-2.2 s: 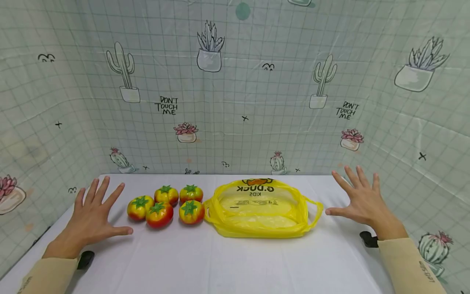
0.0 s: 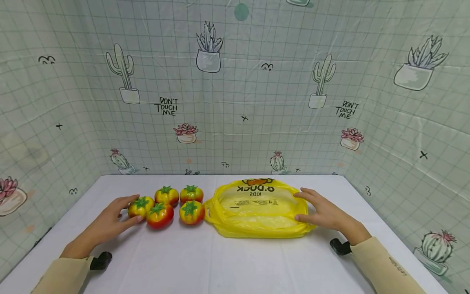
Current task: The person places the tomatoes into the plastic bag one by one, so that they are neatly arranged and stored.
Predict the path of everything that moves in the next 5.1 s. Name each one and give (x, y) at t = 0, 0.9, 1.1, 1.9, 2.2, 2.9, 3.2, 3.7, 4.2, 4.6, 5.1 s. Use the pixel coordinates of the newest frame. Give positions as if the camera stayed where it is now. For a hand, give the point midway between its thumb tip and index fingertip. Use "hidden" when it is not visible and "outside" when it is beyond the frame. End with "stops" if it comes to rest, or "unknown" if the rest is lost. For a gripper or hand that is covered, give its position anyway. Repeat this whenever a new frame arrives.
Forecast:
yellow-red toy tomato: (141, 208) (141, 209) (141, 209) (139, 207) (138, 205) (141, 197) (148, 194) (173, 193) (204, 196) (219, 201) (237, 203)
left hand: (145, 205) (148, 208) (147, 208) (144, 207) (143, 204) (147, 196) (153, 194) (178, 193) (208, 197) (223, 201) (240, 203)

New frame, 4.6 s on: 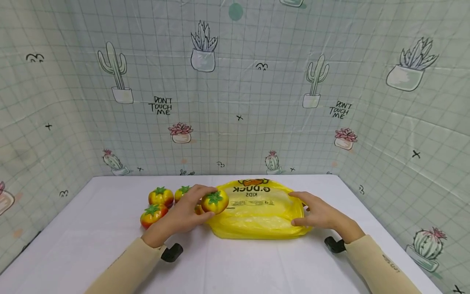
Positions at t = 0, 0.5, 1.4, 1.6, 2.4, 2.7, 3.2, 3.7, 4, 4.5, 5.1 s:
yellow-red toy tomato: (214, 202) (233, 203) (251, 200) (252, 197) (266, 194) (273, 197) (276, 200) stops
left hand: (218, 202) (236, 203) (254, 199) (256, 197) (269, 194) (274, 197) (278, 200) stops

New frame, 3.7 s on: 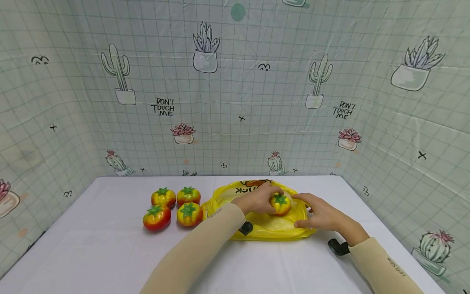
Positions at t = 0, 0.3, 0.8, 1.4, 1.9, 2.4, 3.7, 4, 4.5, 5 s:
left hand: (281, 203) (283, 202) (283, 201) (282, 199) (274, 200) (264, 208) (217, 213) (206, 211) (187, 211) (172, 210)

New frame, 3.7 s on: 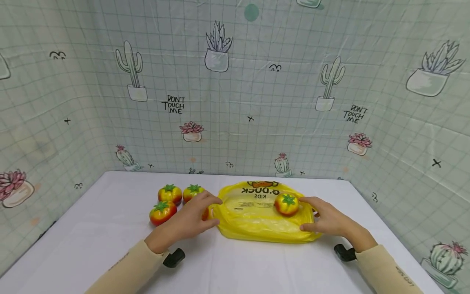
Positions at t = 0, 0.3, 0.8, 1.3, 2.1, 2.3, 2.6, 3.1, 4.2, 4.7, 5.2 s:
mostly red toy tomato: (162, 214) (162, 214) (162, 214) (162, 214) (162, 214) (163, 214) (165, 214) (165, 213) (165, 209) (170, 208) (182, 211)
left hand: (223, 212) (212, 210) (193, 208) (178, 207) (169, 210) (169, 211) (170, 211) (171, 211) (172, 207) (177, 207) (190, 210)

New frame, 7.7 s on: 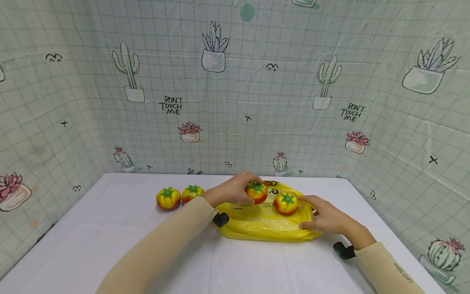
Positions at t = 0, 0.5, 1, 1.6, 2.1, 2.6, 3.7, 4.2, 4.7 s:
mostly red toy tomato: (256, 193) (263, 199) stops
left hand: (259, 194) (267, 200) (268, 201) (266, 200) (267, 199) (267, 198) (252, 199) (241, 205) (227, 203)

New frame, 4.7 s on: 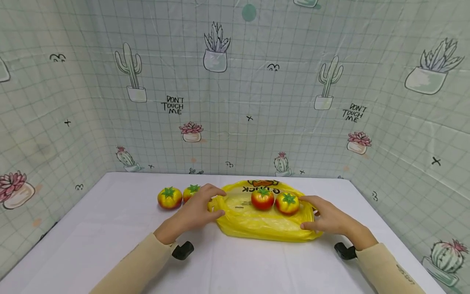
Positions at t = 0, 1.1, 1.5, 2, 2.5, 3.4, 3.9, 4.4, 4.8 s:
yellow-red toy tomato: (170, 198) (170, 198) (170, 198) (170, 198) (170, 197) (170, 197) (169, 196) (170, 191) (176, 189)
left hand: (227, 203) (196, 192) (186, 190) (179, 190) (177, 193) (176, 194) (175, 192) (176, 188) (182, 187)

